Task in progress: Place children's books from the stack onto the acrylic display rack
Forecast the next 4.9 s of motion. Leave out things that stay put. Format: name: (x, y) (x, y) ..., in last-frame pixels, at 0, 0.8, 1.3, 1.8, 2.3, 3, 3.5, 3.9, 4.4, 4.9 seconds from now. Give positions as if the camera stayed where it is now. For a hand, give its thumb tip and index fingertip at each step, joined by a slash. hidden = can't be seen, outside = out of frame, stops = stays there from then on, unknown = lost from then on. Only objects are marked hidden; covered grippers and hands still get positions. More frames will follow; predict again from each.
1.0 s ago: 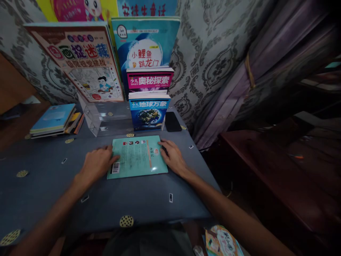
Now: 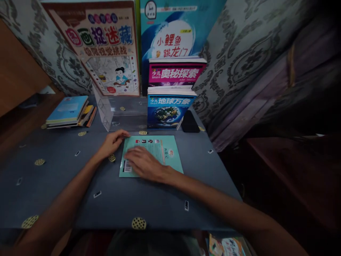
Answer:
teal and white Journey to the West book: (151, 154) (150, 155) (150, 155) (150, 155) (149, 155) (150, 155) (150, 156) (150, 155) (148, 146) (150, 162)
left hand: (122, 139)/(130, 136) (121, 139)/(126, 129) (123, 140)/(128, 135) (123, 139)/(129, 136) (125, 138)/(130, 137) (146, 161)/(146, 148) (152, 180)/(154, 164) (148, 174)/(151, 169) (128, 149)/(131, 152) (136, 153)/(131, 158)
right hand: (131, 162)/(122, 159) (128, 145)/(120, 145) (148, 146)/(140, 142) (175, 144)/(167, 140) (174, 178)/(171, 146) (171, 138)/(165, 135) (172, 141)/(166, 138) (174, 146)/(167, 142) (180, 153)/(167, 138) (170, 159)/(166, 162)

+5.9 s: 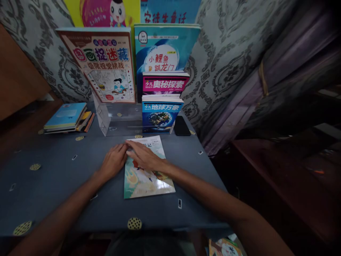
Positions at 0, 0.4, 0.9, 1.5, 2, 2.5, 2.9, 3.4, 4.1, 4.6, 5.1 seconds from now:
teal and white Journey to the West book: (147, 165) (147, 166) (146, 166) (146, 165) (145, 164) (146, 164) (144, 164) (132, 167) stops
left hand: (125, 152)/(130, 148) (126, 152)/(130, 148) (126, 152)/(130, 149) (126, 153)/(129, 148) (126, 153)/(129, 149) (127, 153)/(130, 148) (128, 152)/(129, 147) (146, 155)/(145, 149) (158, 156)/(153, 152) (158, 153)/(152, 152) (159, 156)/(153, 153)
right hand: (128, 153)/(124, 143) (130, 151)/(128, 142) (156, 146)/(152, 138) (166, 160)/(158, 157) (154, 213)/(143, 199) (140, 225)/(138, 192) (164, 214)/(164, 185) (158, 187)/(148, 181) (168, 135)/(163, 138) stops

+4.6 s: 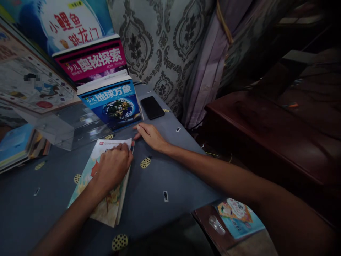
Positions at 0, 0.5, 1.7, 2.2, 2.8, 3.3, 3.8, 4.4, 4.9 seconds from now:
teal and white Journey to the West book: (104, 178) (104, 179) (100, 179) (100, 179) (99, 179) (99, 177) (97, 174) (95, 175) (92, 180)
left hand: (129, 150)/(125, 151) (131, 153)/(126, 151) (124, 156)/(123, 157) (126, 157)/(124, 157) (125, 164)/(125, 157) (116, 164)/(116, 151) (115, 201)/(118, 168) (109, 207)/(116, 184) (106, 208)/(117, 187)
right hand: (135, 126)/(131, 131) (135, 127)/(132, 133) (135, 125)/(128, 129) (129, 140)/(127, 144) (129, 144)/(131, 150) (121, 147)/(115, 144) (119, 144)/(114, 143) (118, 164)/(112, 162) (115, 175)/(108, 175)

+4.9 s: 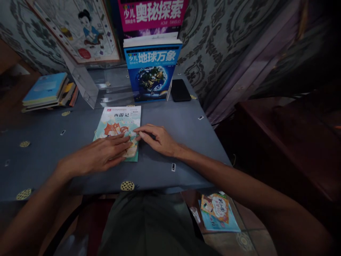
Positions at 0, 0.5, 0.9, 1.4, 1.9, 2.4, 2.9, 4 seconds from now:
left hand: (125, 158)/(134, 146) (125, 156)/(136, 145) (124, 157)/(135, 148) (122, 157)/(131, 149) (120, 133)/(126, 125) (114, 119)/(118, 113) (111, 118)/(113, 112) (101, 109)/(104, 113)
right hand: (139, 134)/(131, 133) (138, 138)/(128, 140) (137, 143)/(127, 146) (135, 166)/(133, 169) (133, 139)/(128, 138) (126, 124)/(129, 112) (125, 157)/(123, 131) (127, 122)/(133, 110)

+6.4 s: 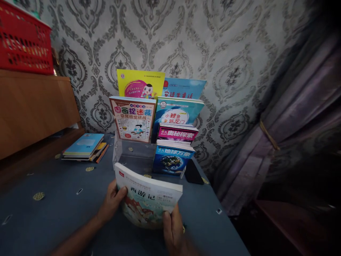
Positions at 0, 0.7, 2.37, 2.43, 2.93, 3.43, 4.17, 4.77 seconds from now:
teal and white Journey to the West book: (146, 203) (145, 202) (125, 182) (126, 174) (127, 112) (132, 113) (132, 115) (134, 113)
left hand: (127, 185)/(130, 185) (121, 193)/(125, 192) (104, 174)/(106, 174) (104, 170)/(106, 170) (104, 113)/(105, 111) (112, 113)/(113, 110) (116, 114)/(116, 113) (118, 110)/(119, 111)
right hand: (163, 213)/(165, 193) (165, 210)/(158, 207) (146, 186)/(143, 187) (145, 178)/(143, 181) (147, 117)/(147, 114) (149, 117)/(148, 112) (146, 116)/(147, 118) (148, 115)/(150, 112)

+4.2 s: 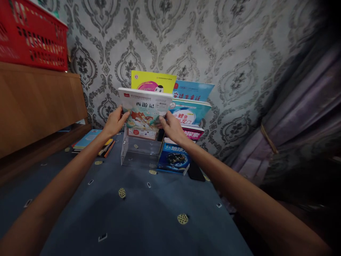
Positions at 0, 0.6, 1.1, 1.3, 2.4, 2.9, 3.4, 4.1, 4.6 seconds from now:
left hand: (129, 112)/(128, 111) (130, 109)/(130, 109) (130, 108)/(129, 110) (130, 109)/(130, 111) (129, 114)/(127, 112) (128, 113)/(129, 114) (129, 115)/(128, 110) (130, 117)/(130, 116) (129, 118)/(130, 118)
right hand: (157, 115)/(158, 117) (159, 114)/(160, 111) (163, 113)/(163, 106) (165, 112)/(164, 106) (165, 118)/(161, 109) (159, 120)/(155, 113) (157, 123)/(154, 122) stops

